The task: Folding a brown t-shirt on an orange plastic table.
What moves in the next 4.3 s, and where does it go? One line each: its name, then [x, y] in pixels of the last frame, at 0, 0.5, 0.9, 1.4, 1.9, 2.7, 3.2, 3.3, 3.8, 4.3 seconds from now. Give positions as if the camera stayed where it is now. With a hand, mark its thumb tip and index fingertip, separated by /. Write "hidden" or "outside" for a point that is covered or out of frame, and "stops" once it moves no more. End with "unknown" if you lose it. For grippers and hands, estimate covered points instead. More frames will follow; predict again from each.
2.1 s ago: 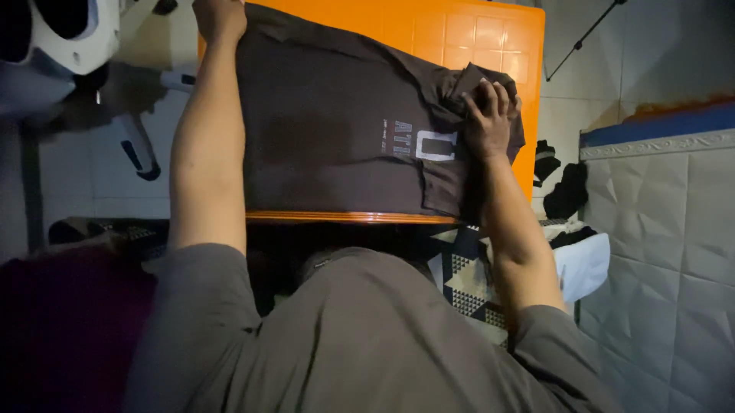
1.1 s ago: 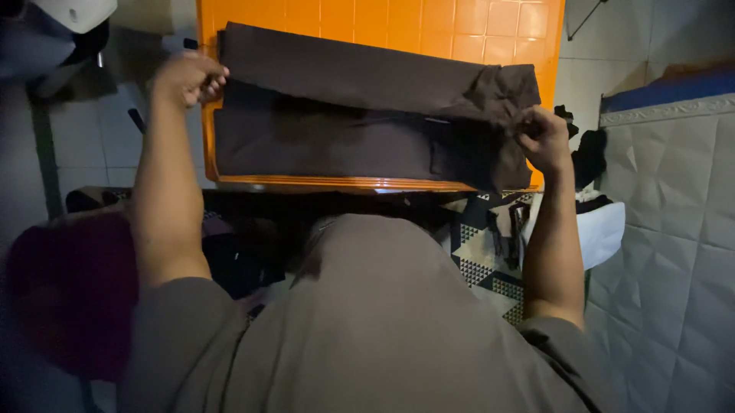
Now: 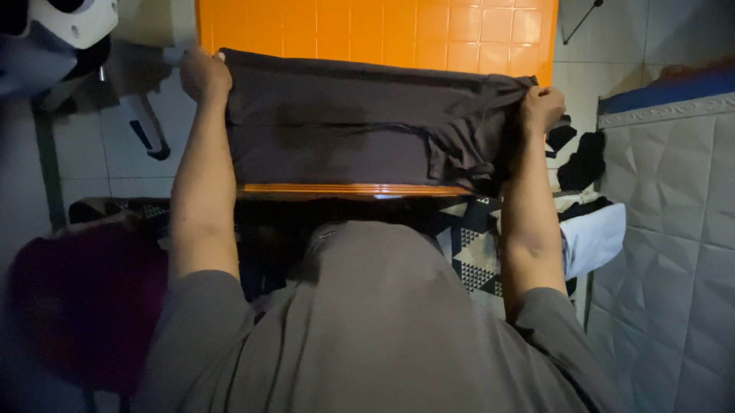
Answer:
left hand: [217, 54]/[204, 54] [228, 39]/[211, 42] [212, 45]/[204, 44] [279, 61]/[247, 37] [251, 100]/[215, 80] [311, 89]/[302, 64] [267, 86]/[236, 55] [295, 94]/[270, 63] [250, 88]/[222, 60] [250, 116]/[228, 123]
right hand: [536, 85]/[535, 94] [533, 67]/[537, 83] [544, 76]/[545, 87] [503, 79]/[516, 72] [487, 103]/[511, 80] [423, 100]/[431, 69] [483, 98]/[506, 74] [454, 105]/[471, 78] [503, 107]/[530, 85] [476, 183]/[494, 153]

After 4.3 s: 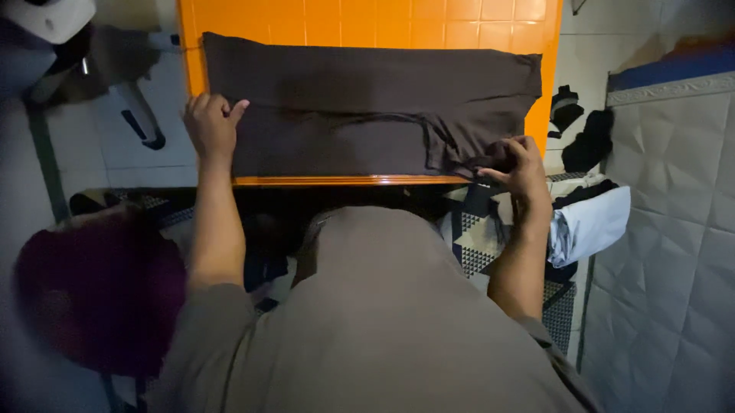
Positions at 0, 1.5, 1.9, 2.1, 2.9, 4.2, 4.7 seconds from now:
brown t-shirt: [367, 112] [380, 106] [382, 105] [379, 103] [368, 101] [379, 109] [366, 113]
left hand: [246, 107]/[223, 115] [458, 140]/[465, 135] [456, 155]/[461, 145] [460, 132]/[459, 128] [452, 58]/[443, 36] [391, 85]/[375, 46] [245, 90]/[205, 60]
right hand: [482, 173]/[502, 142] [518, 156]/[519, 144] [524, 162]/[522, 151] [539, 130]/[530, 131] [522, 65]/[530, 72] [432, 89]/[449, 54] [488, 90]/[519, 64]

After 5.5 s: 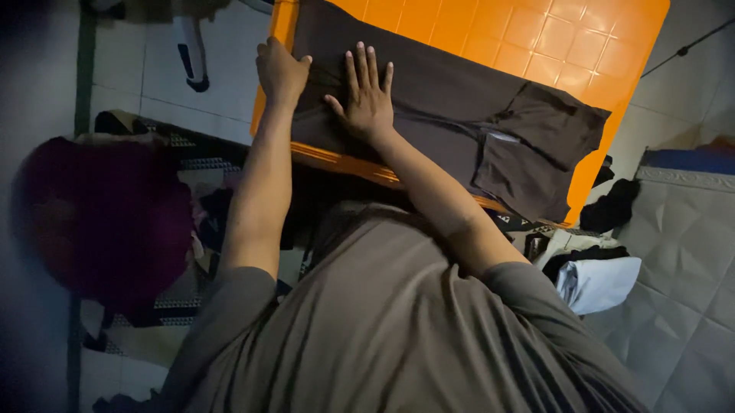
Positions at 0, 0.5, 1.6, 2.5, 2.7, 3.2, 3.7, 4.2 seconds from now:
brown t-shirt: [434, 117] [440, 114] [479, 131] [480, 132] [475, 133] [472, 137] [467, 135] [476, 135]
left hand: [307, 55]/[275, 41] [305, 54]/[291, 45] [398, 130]/[379, 74] [394, 127]/[388, 114] [401, 151]/[403, 139] [413, 170]/[417, 171] [413, 186]/[407, 172] [391, 77]/[371, 67]
right hand: [326, 97]/[352, 51] [327, 96]/[352, 51] [398, 73]/[420, 45] [386, 81]/[410, 73] [423, 74]/[438, 69] [437, 55]/[449, 41] [440, 57]/[452, 49] [423, 117]/[445, 125]

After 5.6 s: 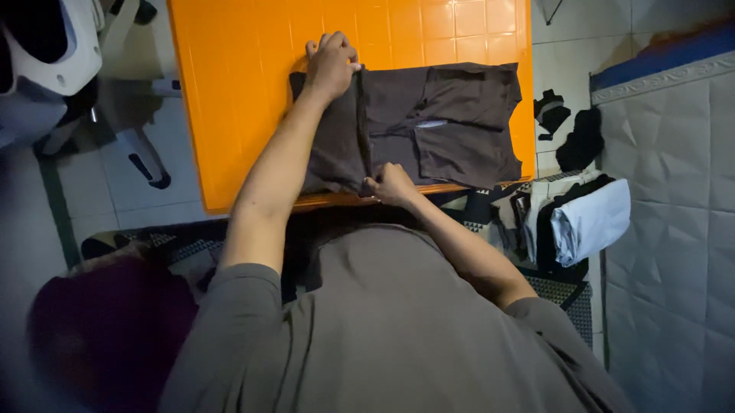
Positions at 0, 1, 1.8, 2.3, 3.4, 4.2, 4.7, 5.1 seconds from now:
left hand: [360, 69]/[353, 66] [301, 81]/[288, 79] [350, 182]/[306, 145] [278, 118]/[242, 96] [315, 73]/[293, 41] [346, 96]/[331, 61] [272, 143]/[238, 120] [362, 171]/[326, 146]
right hand: [365, 178]/[379, 187] [336, 204]/[321, 176] [342, 98]/[351, 60] [343, 101]/[358, 68] [355, 109]/[358, 75] [354, 113]/[351, 78] [356, 112]/[355, 80] [329, 132]/[305, 111]

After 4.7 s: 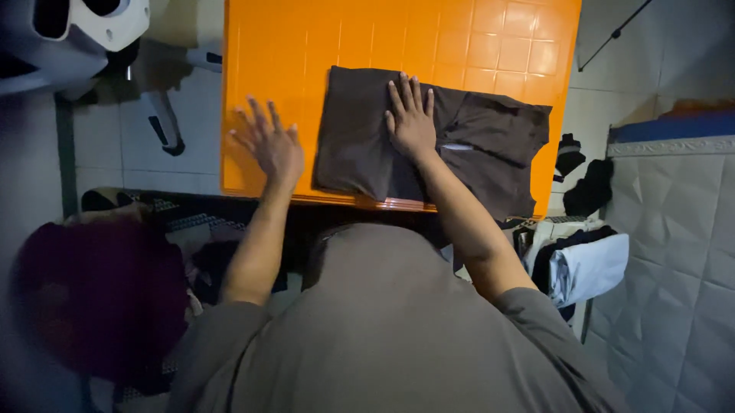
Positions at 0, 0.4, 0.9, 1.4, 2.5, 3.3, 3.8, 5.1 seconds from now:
brown t-shirt: [427, 143] [431, 144] [431, 148] [432, 140] [411, 106] [410, 99] [406, 99] [418, 98]
left hand: [300, 128]/[271, 99] [383, 171]/[353, 140] [342, 192]/[300, 168] [382, 149]/[356, 111] [311, 39]/[300, 40] [370, 78]/[347, 39] [374, 157]/[350, 115] [323, 79]/[298, 75]
right hand: [387, 112]/[392, 80] [358, 127]/[338, 102] [366, 83]/[375, 48] [368, 98]/[366, 67] [521, 72]/[534, 67] [445, 78]/[468, 51] [414, 86]/[431, 52] [353, 107]/[369, 71]

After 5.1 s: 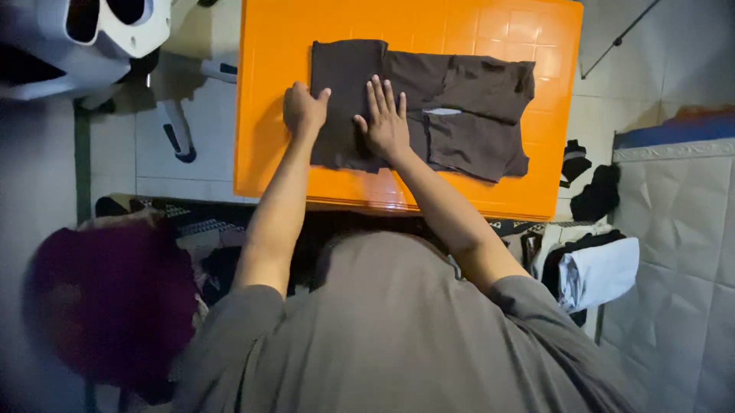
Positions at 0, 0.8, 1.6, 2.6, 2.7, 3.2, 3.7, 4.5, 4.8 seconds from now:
brown t-shirt: [418, 111] [414, 112] [440, 116] [445, 109] [446, 110] [450, 111] [450, 108] [416, 98] [418, 98]
left hand: [328, 93]/[304, 89] [328, 101]/[318, 84] [391, 117]/[391, 92] [419, 150]/[419, 145] [427, 151]/[427, 145] [441, 155]/[442, 145] [417, 85]/[415, 51] [355, 131]/[344, 126] [414, 139]/[404, 101]
right hand: [356, 120]/[372, 85] [365, 123]/[368, 97] [403, 52]/[394, 58] [422, 38]/[431, 34] [429, 41]/[438, 38] [444, 55]/[455, 48] [408, 118]/[426, 90] [439, 117]/[434, 95] [386, 128]/[393, 97]

